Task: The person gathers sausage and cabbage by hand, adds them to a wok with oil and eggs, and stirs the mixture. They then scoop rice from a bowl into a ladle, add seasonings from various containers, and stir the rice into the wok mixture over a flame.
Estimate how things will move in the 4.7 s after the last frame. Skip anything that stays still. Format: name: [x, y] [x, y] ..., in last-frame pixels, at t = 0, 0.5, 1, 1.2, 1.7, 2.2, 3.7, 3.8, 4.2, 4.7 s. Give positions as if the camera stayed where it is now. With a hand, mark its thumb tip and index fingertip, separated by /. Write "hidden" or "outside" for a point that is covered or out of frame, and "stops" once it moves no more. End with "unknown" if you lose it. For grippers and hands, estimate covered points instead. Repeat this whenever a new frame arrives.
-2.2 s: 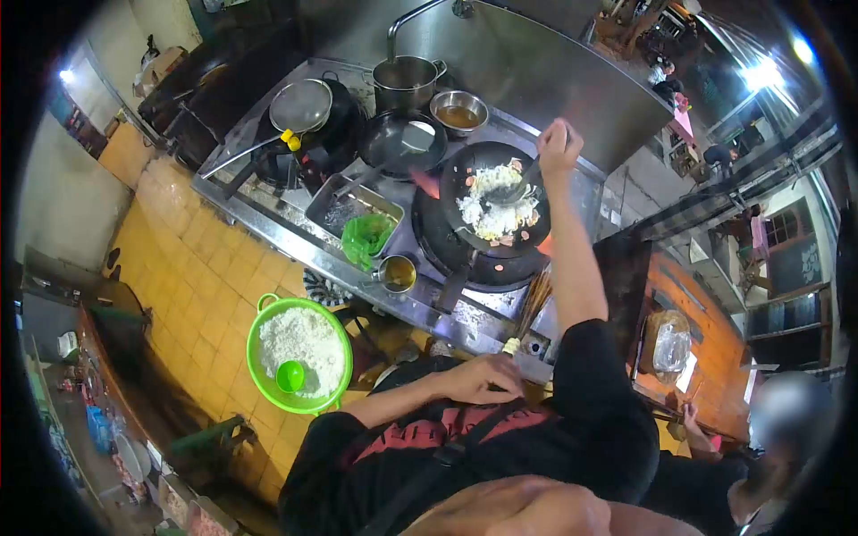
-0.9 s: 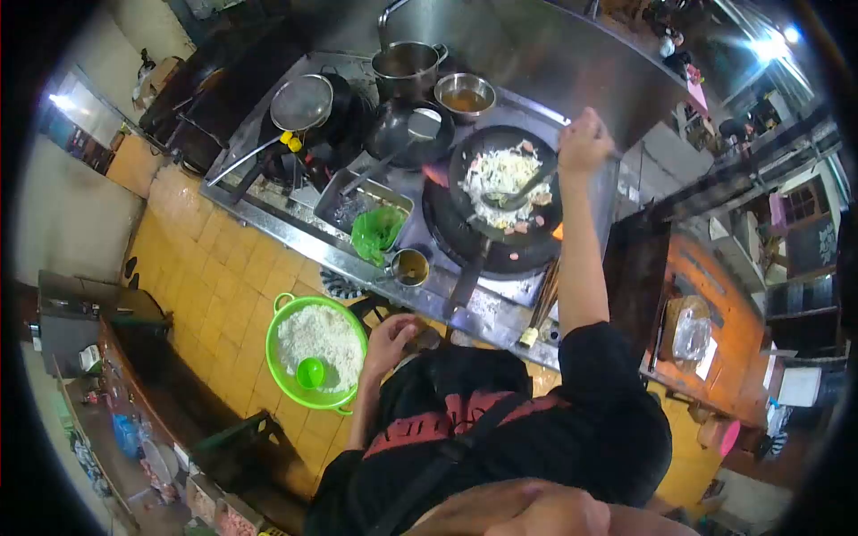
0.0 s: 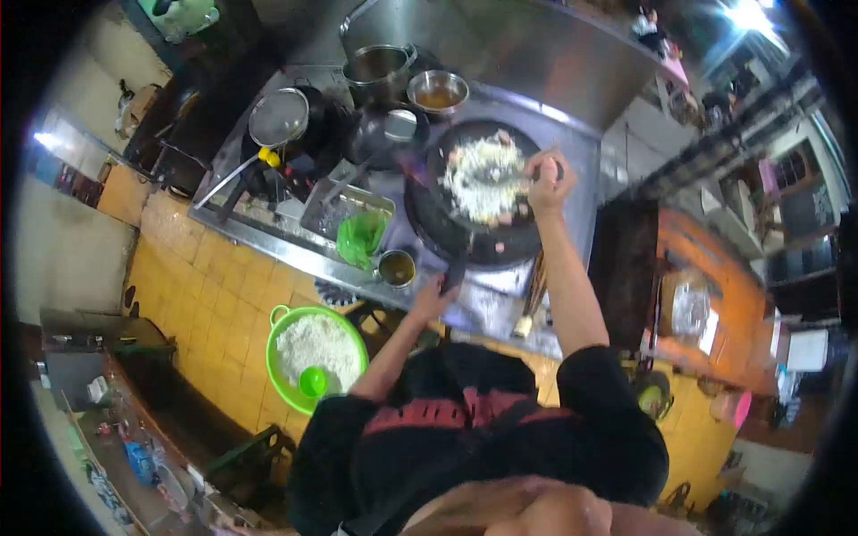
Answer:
black wok of fried rice: [484, 177] [484, 195] [500, 234] [496, 219] [490, 189] [476, 181] stops
long-handled metal ladle: [516, 173] [510, 228] [515, 246] [521, 259] [515, 222] [499, 157] [514, 176] [504, 168] [481, 173] [503, 189]
left hand: [452, 291]/[442, 277] [490, 267]/[487, 274] [508, 324]/[507, 333] [486, 289]/[483, 299] [478, 272]/[474, 272] [428, 319]/[422, 310] [411, 317]/[409, 310] [406, 319]/[404, 313] [397, 326]/[395, 320] [403, 317]/[402, 311]
right hand: [545, 153]/[535, 157] [558, 293]/[554, 262] [569, 322]/[563, 289] [562, 331]/[554, 300] [525, 283]/[532, 280] [520, 89]/[514, 102] [555, 123]/[545, 140] [541, 127]/[534, 144] [550, 102]/[536, 120] [542, 106]/[535, 113]

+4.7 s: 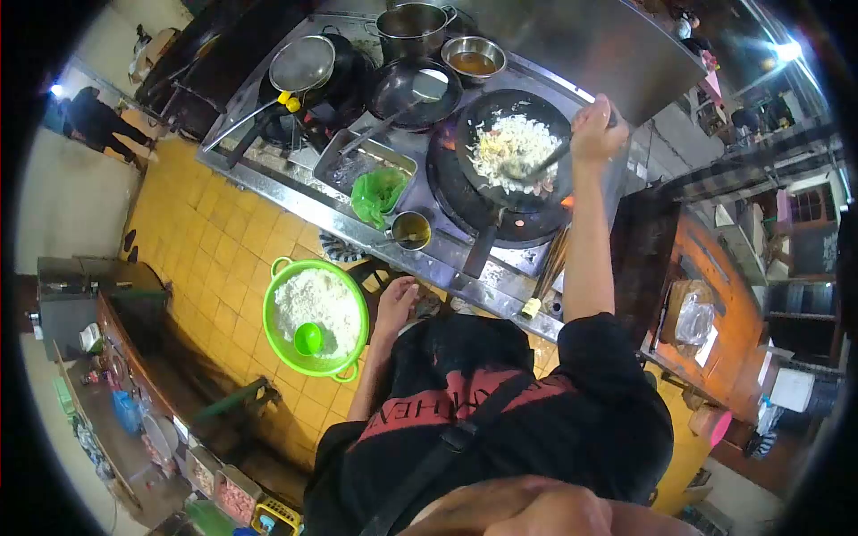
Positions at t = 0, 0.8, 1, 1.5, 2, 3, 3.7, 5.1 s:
black wok of fried rice: [515, 150] [528, 152] [519, 157] [521, 198] [514, 178] [514, 151] stops
long-handled metal ladle: [543, 165] [550, 188] [537, 203] [538, 229] [573, 224] [543, 155] [561, 167] [549, 161]
left hand: [414, 283]/[413, 276] [491, 250]/[486, 252] [507, 244]/[503, 252] [519, 304]/[517, 312] [498, 268]/[494, 275] [425, 291]/[423, 284] [402, 268]/[404, 267] [392, 269]/[387, 253]
right hand: [597, 88]/[587, 94] [572, 211]/[558, 206] [544, 266]/[553, 244] [577, 315]/[577, 283] [591, 312]/[601, 283] [608, 96]/[593, 116] [614, 113]/[599, 125] [625, 123]/[605, 138]

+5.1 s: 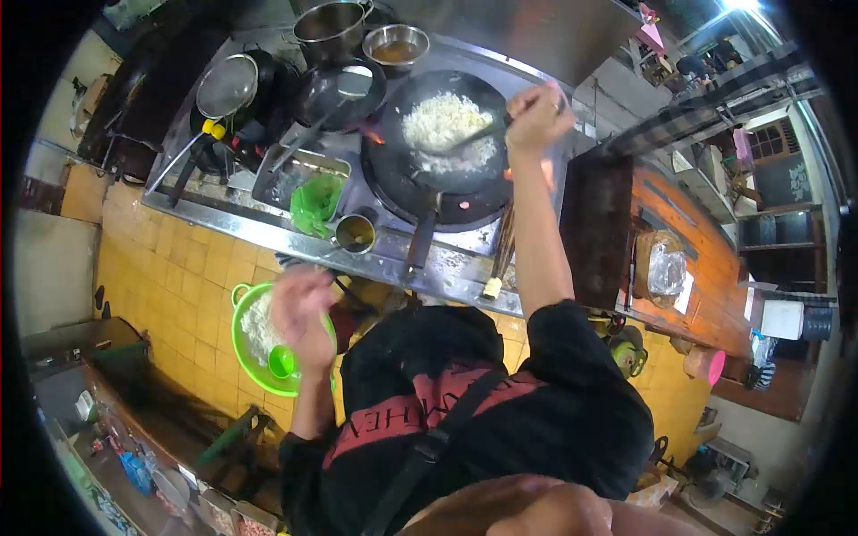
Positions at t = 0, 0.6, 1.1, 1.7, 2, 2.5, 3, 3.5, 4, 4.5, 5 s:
black wok of fried rice: [445, 133] [450, 132] [447, 158] [445, 159] [446, 136] [441, 176] [449, 174] [445, 138] [439, 134] stops
long-handled metal ladle: [472, 138] [473, 167] [480, 214] [503, 190] [476, 163] [475, 213] [494, 203] [479, 178] [459, 121] [462, 140] [478, 140]
left hand: [320, 286]/[312, 271] [440, 223]/[443, 231] [445, 250]/[445, 260] [445, 252]/[443, 257] [442, 230]/[437, 230] [458, 222]/[453, 233] [450, 247]/[447, 259] [438, 228]/[433, 226] [406, 271]/[401, 266] [396, 272]/[393, 264] [396, 274]/[393, 269]
right hand: [550, 82]/[529, 102] [475, 220]/[472, 213] [547, 290]/[537, 257] [550, 285]/[555, 258] [497, 216]/[504, 222] [536, 282]/[541, 263] [539, 278]/[536, 248] [495, 226]/[499, 228] [519, 56]/[509, 72] [522, 52]/[509, 79] [506, 64]/[500, 80]

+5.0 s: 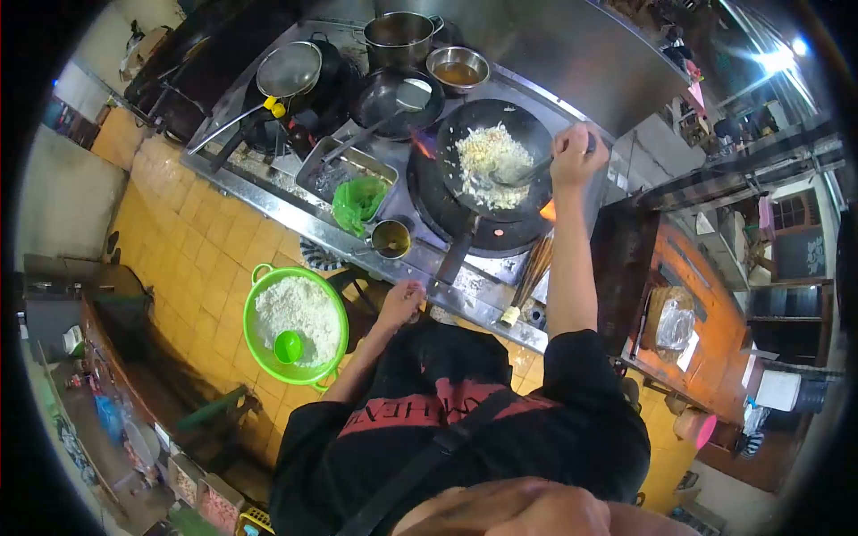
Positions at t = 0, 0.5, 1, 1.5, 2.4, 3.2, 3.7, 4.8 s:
black wok of fried rice: [496, 161] [496, 161] [496, 161] [496, 161] [496, 200] [489, 182] [499, 163] [501, 173]
long-handled metal ladle: [532, 173] [534, 186] [513, 157] [536, 153] [520, 241] [538, 237] [521, 220] [561, 206]
left hand: [425, 285]/[422, 280] [422, 285]/[420, 280] [417, 284]/[416, 280] [435, 276]/[429, 267] [512, 253]/[506, 261] [471, 274]/[466, 279] [474, 247]/[470, 249] [480, 254]/[473, 256]
right hand: [569, 109]/[561, 122] [582, 113]/[572, 125] [599, 111]/[581, 128] [567, 129]/[559, 136] [564, 311]/[560, 278] [545, 332]/[560, 303] [523, 259]/[522, 268] [568, 287]/[575, 267]

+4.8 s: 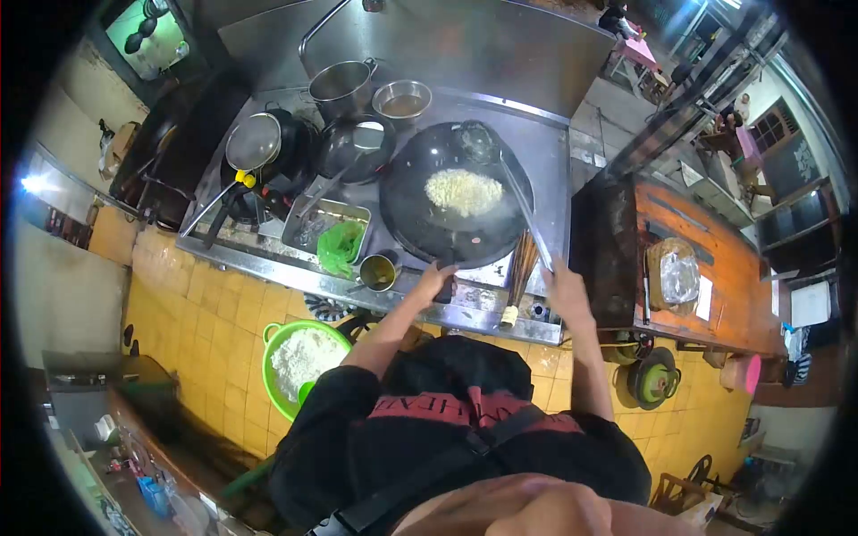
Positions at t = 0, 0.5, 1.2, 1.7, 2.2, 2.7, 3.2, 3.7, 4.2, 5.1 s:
long-handled metal ladle: [516, 194] [484, 171] [487, 170] [470, 175] [458, 152] [474, 191] [496, 199] [474, 214] [454, 236] [495, 193]
right hand: [546, 268]/[548, 247] [517, 157]/[510, 157] [508, 104]/[501, 115] [513, 93]/[505, 116] [497, 112]/[493, 128] [506, 218]/[499, 219] [521, 263]/[523, 237] [508, 290]/[514, 266] [493, 319]/[493, 288] [513, 244]/[518, 222]

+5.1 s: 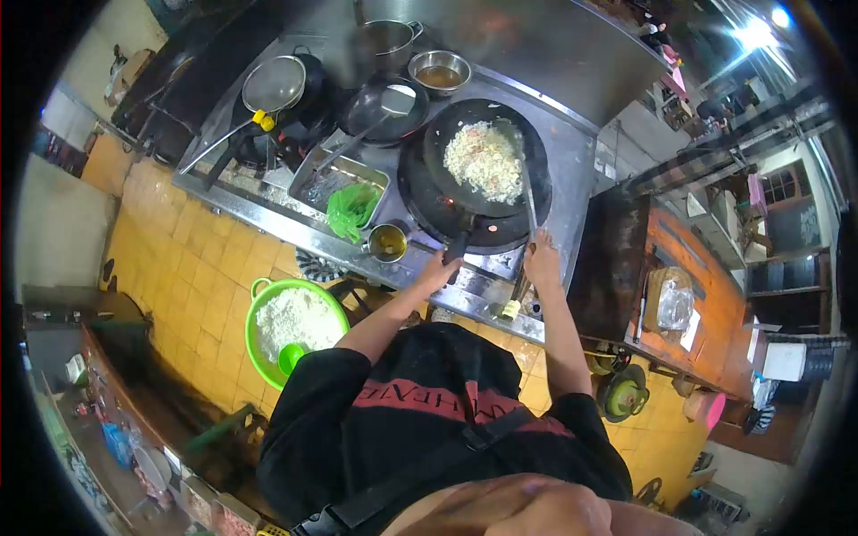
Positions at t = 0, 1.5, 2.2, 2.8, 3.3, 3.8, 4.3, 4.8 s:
black wok of fried rice: [484, 158] [485, 158] [487, 158] [489, 196] [486, 184] [490, 161] [478, 195] [486, 187]
long-handled metal ladle: [527, 188] [511, 215] [517, 213] [517, 231] [513, 228] [507, 202] [500, 224] [507, 240]
left hand: [462, 257]/[450, 251] [459, 256]/[450, 253] [468, 254]/[460, 256] [499, 245]/[495, 252] [478, 261]/[474, 270] [465, 250]/[462, 249] [488, 246]/[488, 255] [480, 254]/[474, 266]
right hand: [534, 242]/[543, 222] [522, 269]/[530, 273] [529, 269]/[539, 269] [565, 295]/[568, 271] [546, 297]/[547, 271] [509, 249]/[515, 251] [547, 290]/[553, 278] [537, 305]/[541, 280]

